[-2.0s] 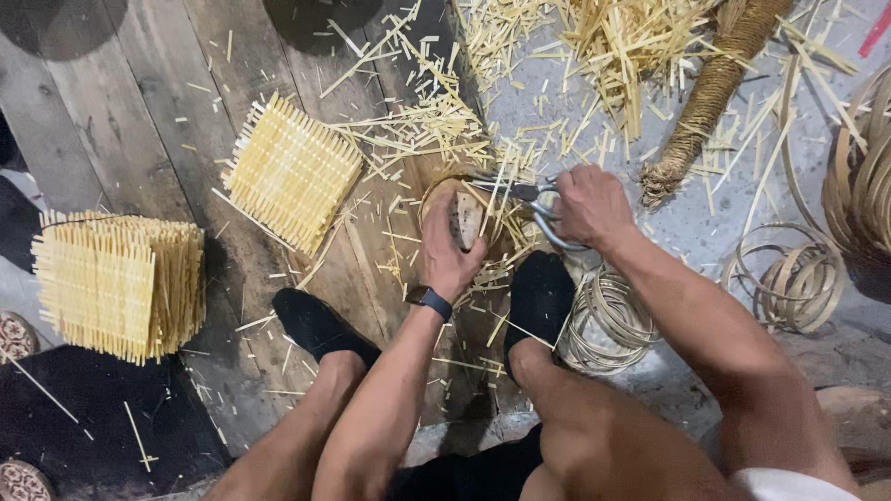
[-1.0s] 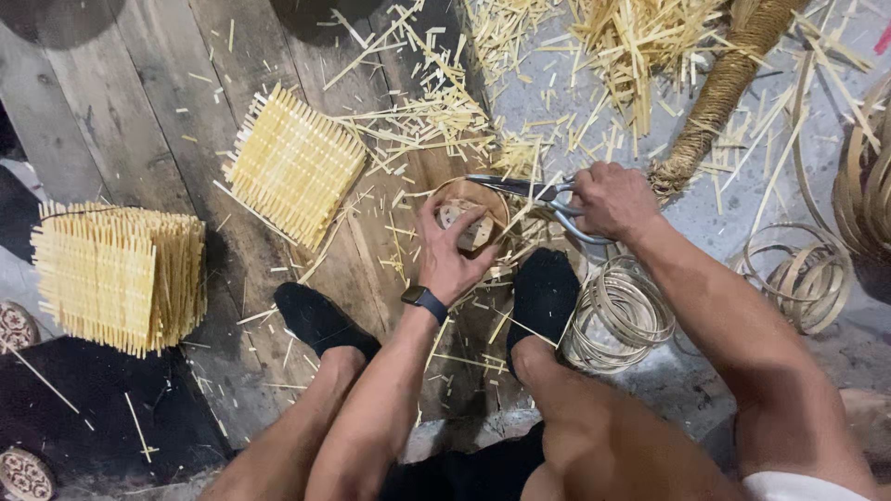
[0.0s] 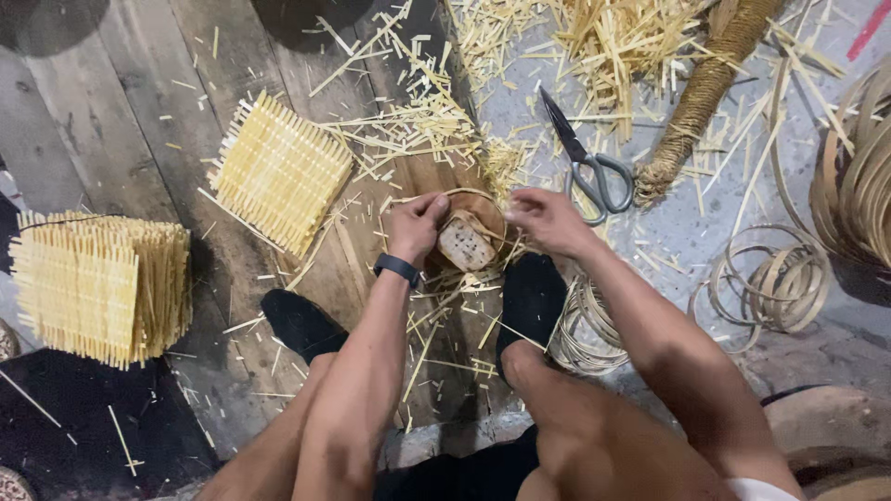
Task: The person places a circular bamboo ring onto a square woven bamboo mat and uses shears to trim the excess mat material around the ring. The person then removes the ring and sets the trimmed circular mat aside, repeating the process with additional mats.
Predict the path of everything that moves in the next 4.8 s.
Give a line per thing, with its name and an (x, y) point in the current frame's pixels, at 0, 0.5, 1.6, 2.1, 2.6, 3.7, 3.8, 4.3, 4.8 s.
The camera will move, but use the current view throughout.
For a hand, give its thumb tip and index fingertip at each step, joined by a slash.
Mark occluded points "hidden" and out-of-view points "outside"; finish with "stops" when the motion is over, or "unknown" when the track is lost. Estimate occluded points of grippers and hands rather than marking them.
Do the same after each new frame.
round wooden mold with block handle: (466, 235) (462, 231) (463, 236) (480, 264) (467, 261) (456, 276) (454, 275) (460, 274) (460, 280)
round woven bamboo tray: (464, 227) (463, 238) (438, 219) outside outside outside outside (425, 36) outside
left hand: (444, 201)/(445, 197) (427, 200)/(440, 202) (421, 213)/(426, 200) (169, 24)/(214, 6) (440, 237)/(447, 244) (335, 27)/(351, 42) (333, 14)/(349, 31) (379, 33)/(374, 32) outside
right hand: (509, 217)/(515, 200) (497, 221)/(499, 227) (459, 256)/(476, 233) (487, 267)/(486, 252) (474, 272)/(468, 248) (477, 277)/(478, 260) (476, 277)/(477, 259) (479, 275)/(480, 257) (479, 283)/(484, 268)

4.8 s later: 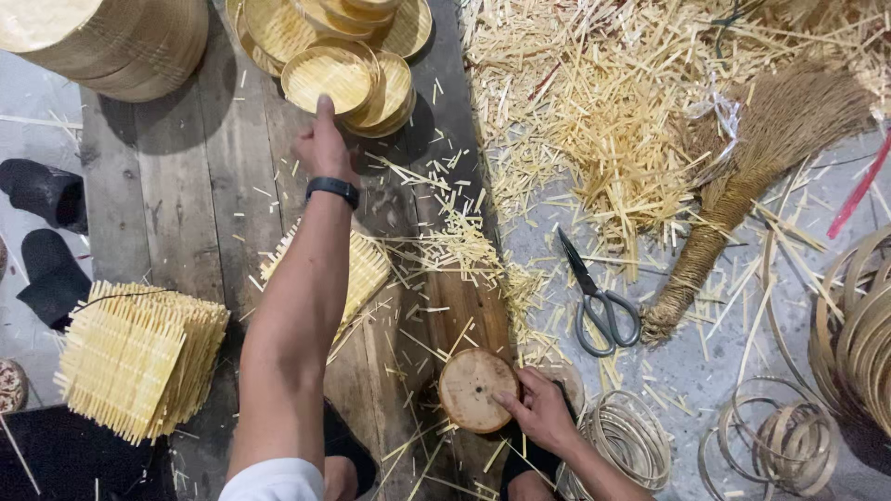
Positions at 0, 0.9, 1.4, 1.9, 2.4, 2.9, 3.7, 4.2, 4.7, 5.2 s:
round wooden mold with block handle: (479, 391) (456, 351) (453, 347) (453, 347) (453, 347) (453, 347) (453, 347) hidden hidden hidden
round woven bamboo tray: (327, 81) (343, 68) stops
square woven bamboo mat: (348, 274) (348, 274) (296, 295) (301, 297) (307, 295) (311, 285) (259, 286) (456, 336) (461, 332) (464, 325)
left hand: (326, 96)/(326, 122) (327, 308)/(316, 287) (307, 335)/(298, 315) (307, 336)/(301, 327) (305, 319)/(280, 315) (302, 316)/(293, 317) (234, 298)/(228, 308) (415, 343)/(411, 335) (430, 340)/(421, 330) (437, 334)/(412, 318)
right hand: (497, 397)/(502, 381) (495, 363)/(492, 351) (558, 349)/(569, 338) (540, 360)/(545, 357) (533, 368)/(537, 364) (530, 371)/(536, 370) (529, 372)/(533, 370) (517, 341)/(517, 329) (499, 342)/(503, 331) (501, 336)/(509, 325)

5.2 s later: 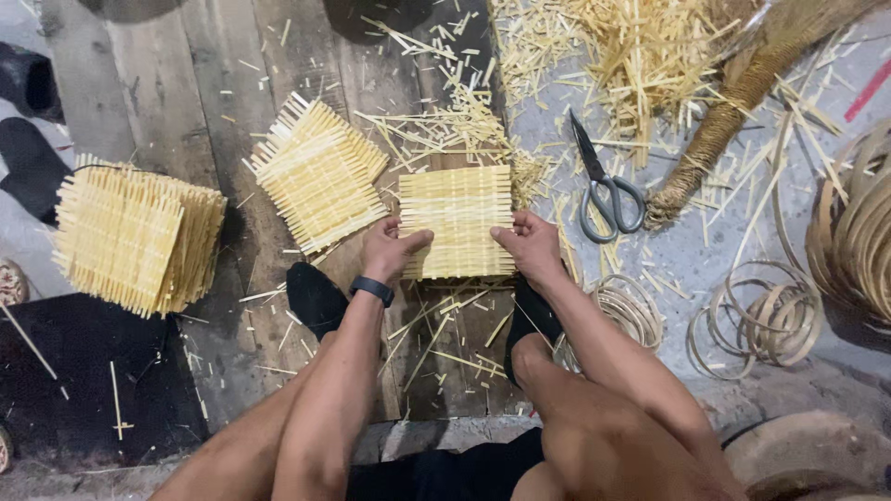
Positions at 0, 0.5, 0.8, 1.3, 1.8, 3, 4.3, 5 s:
square woven bamboo mat: (455, 223) (477, 210) stops
bunch of small bamboo rings: (618, 317) (618, 317) (626, 334) (705, 272) (773, 236) stops
thin bamboo ring: hidden hidden hidden (608, 330) (608, 330) (635, 291) (575, 285) (507, 180)
left hand: (428, 234)/(401, 221) (387, 223)/(343, 210) (384, 224)/(347, 209) (376, 229)/(349, 217) (369, 225)/(345, 214) (645, 253)/(651, 257) (475, 177)/(489, 263) (407, 155)/(429, 166)
right hand: (493, 231)/(502, 220) (647, 294)/(676, 284) (649, 312)/(668, 332) (720, 281)/(755, 280) (630, 337)/(652, 353) (713, 285)/(696, 252) (517, 286)/(512, 272) (573, 160)/(536, 182)

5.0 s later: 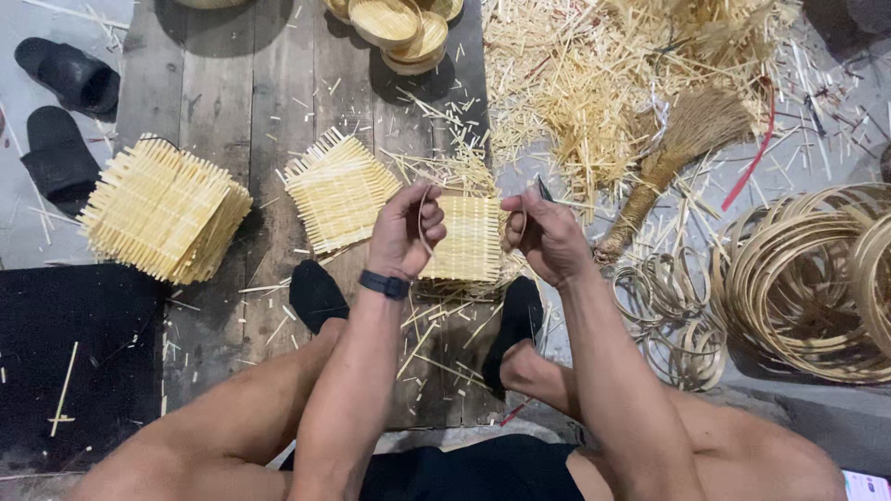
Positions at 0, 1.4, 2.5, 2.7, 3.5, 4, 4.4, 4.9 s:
thin bamboo ring: (473, 223) (450, 241) (437, 253) (438, 252) (438, 257) (453, 263) (449, 262) (440, 274)
left hand: (420, 180)/(433, 190) (399, 203)/(414, 210) (407, 248)/(400, 243) (408, 249)/(399, 243) (410, 245)/(403, 242) (457, 221)/(457, 218) (454, 218)/(449, 219) (446, 225)/(437, 235)
right hand: (532, 190)/(507, 206) (489, 223)/(487, 222) (474, 241)/(478, 238) (475, 240)/(479, 237) (473, 249)/(477, 247) (443, 284)/(440, 297) (462, 268)/(461, 278) (468, 236)/(475, 256)

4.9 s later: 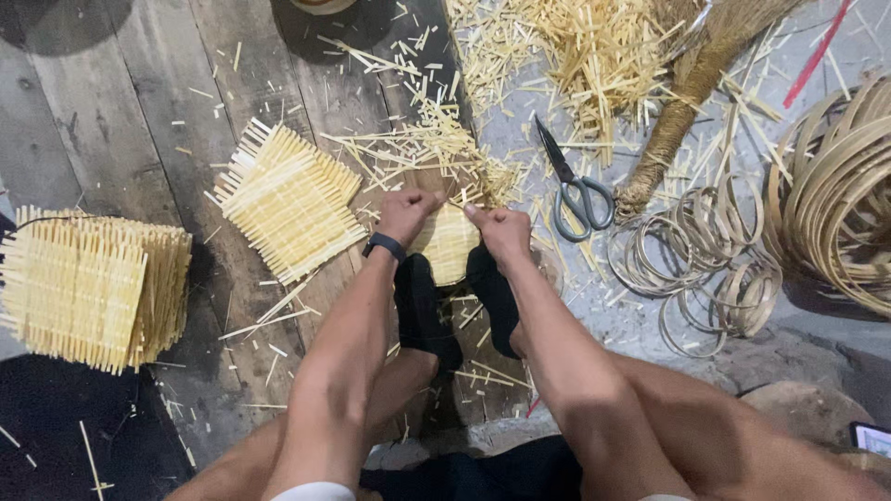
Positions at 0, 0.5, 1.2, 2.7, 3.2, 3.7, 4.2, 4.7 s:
grey-handled shears: (569, 180) (569, 180) (566, 201) (524, 226) (522, 224) (517, 219) (521, 220) (534, 222)
square woven bamboo mat: (447, 239) (458, 223) (478, 208) (463, 221) (464, 222) (466, 221) (462, 226) (470, 232)
thin bamboo ring: (447, 242) (452, 235) (459, 222) (457, 233) (457, 232) (460, 234) stops
left hand: (440, 199)/(432, 209) (434, 233)/(432, 211) (474, 232)/(459, 198) (464, 264)/(463, 216) (475, 256)/(453, 213) (470, 259)/(463, 213) (442, 262)/(466, 231) (471, 267)/(482, 240)
right hand: (469, 210)/(481, 232) (691, 165)/(712, 156) (567, 242)/(580, 221) (534, 244)/(557, 226) (537, 239)/(555, 221) (538, 234)/(552, 217) (539, 231)/(555, 214) (554, 225)/(560, 213)

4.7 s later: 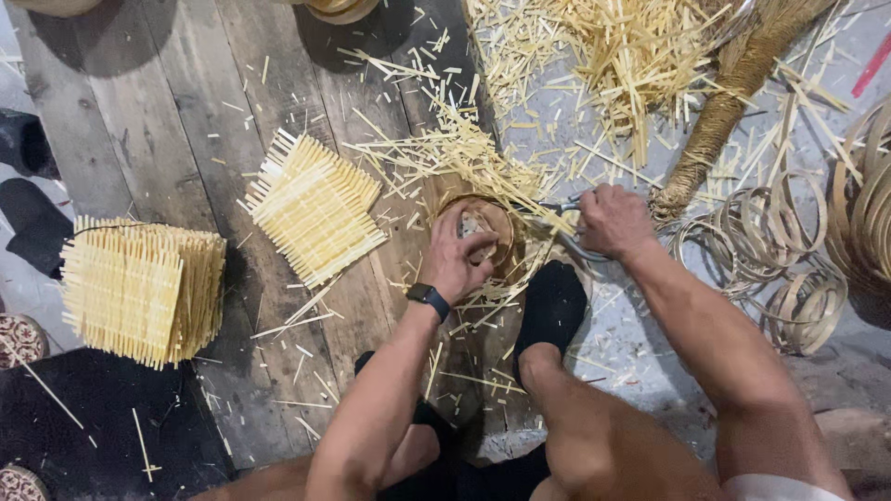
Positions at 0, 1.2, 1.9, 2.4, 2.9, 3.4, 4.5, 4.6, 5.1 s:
grey-handled shears: (560, 214) (551, 215) (599, 177) (597, 192) stops
round wooden mold with block handle: (476, 235) (482, 235) (480, 237) (489, 250) (484, 240) (474, 246) (478, 235) (480, 239) (481, 254)
square woven bamboo mat: (475, 231) (482, 232) (480, 235) (488, 241) (483, 253) (473, 250) (468, 229) (467, 231) (467, 240)
left hand: (485, 262)/(495, 236) (480, 256)/(476, 208) (486, 254)/(466, 212) (476, 212)/(474, 204) (445, 216)/(452, 214) (443, 250)/(449, 243) (455, 262)/(457, 256) (452, 260)/(443, 236) (454, 233)/(458, 224)
right hand: (582, 218)/(590, 204) (576, 228)/(590, 208) (596, 212)/(633, 207) (515, 232)/(521, 228) (519, 244)/(517, 250) (508, 253)/(511, 258) (468, 253)/(505, 224) (470, 254)/(504, 226) (474, 264)/(489, 252)

